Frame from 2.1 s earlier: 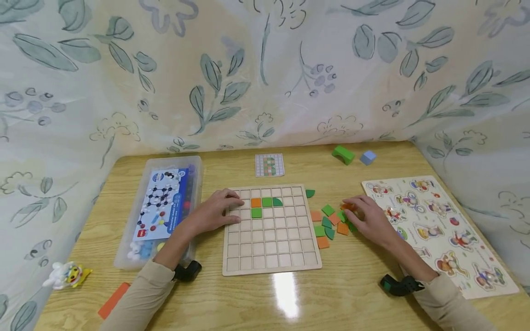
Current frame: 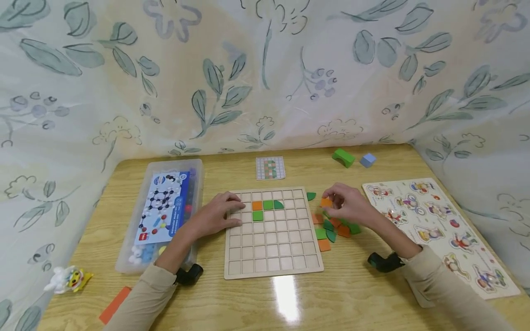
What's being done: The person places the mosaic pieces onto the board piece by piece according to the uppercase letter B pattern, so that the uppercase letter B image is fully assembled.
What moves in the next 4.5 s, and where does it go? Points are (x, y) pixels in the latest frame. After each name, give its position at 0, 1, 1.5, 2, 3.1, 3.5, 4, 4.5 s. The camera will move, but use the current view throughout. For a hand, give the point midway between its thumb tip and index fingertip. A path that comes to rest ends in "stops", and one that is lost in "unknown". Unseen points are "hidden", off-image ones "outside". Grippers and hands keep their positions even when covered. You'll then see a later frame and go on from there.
orange square tile: (327, 202) (260, 215) (257, 221) (257, 224) stops
right hand: (326, 205) (259, 219) (255, 224) (256, 227) (259, 227) (302, 208) (327, 208) (330, 209)

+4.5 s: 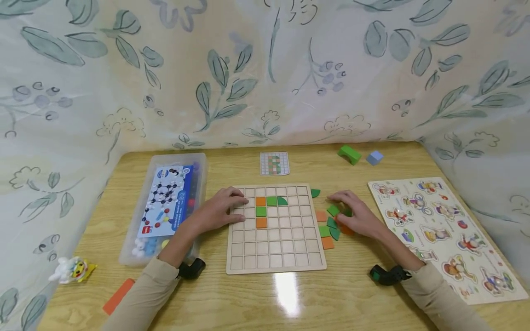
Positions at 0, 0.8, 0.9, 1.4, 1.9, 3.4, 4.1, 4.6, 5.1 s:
light green square tile: (333, 211) (331, 207) (331, 207) (331, 206) (331, 206) (328, 205) (308, 214) (283, 213) (275, 213)
right hand: (334, 207) (334, 205) (333, 205) (332, 204) (332, 204) (328, 206) (308, 216) (283, 215) (275, 216)

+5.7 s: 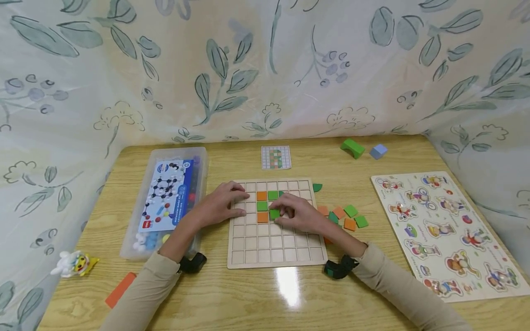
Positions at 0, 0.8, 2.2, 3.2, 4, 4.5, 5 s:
right hand: (273, 216) (274, 218) (284, 214) (351, 208) (342, 213) stops

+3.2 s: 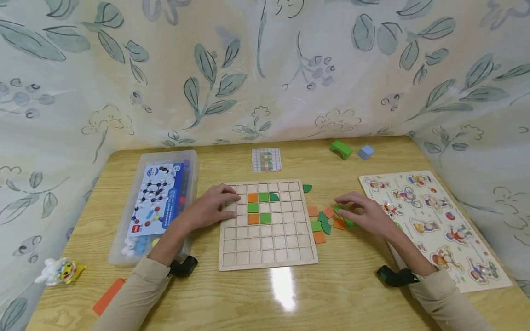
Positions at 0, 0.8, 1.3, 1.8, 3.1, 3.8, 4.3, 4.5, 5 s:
right hand: (340, 208) (331, 213) stops

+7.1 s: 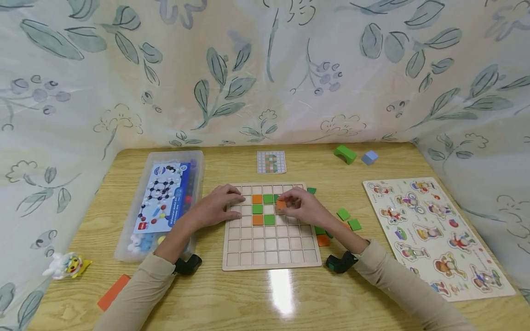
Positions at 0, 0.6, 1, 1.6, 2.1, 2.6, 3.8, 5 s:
right hand: (282, 207) (282, 209) (282, 210) (282, 210) (280, 210) (280, 210) (294, 200) (320, 197)

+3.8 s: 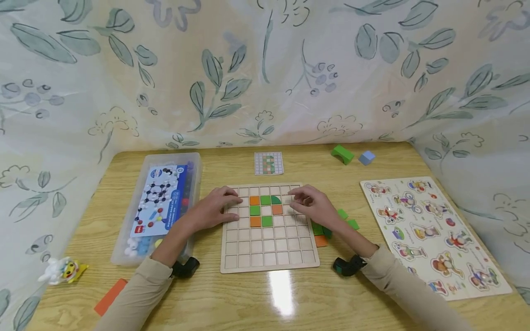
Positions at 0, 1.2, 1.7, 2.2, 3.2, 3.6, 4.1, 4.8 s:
dark green quarter-circle tile: (309, 192) (309, 192) (309, 192) (309, 193) (278, 221) stops
right hand: (291, 201) (318, 197) (310, 193) (309, 195) (276, 224) stops

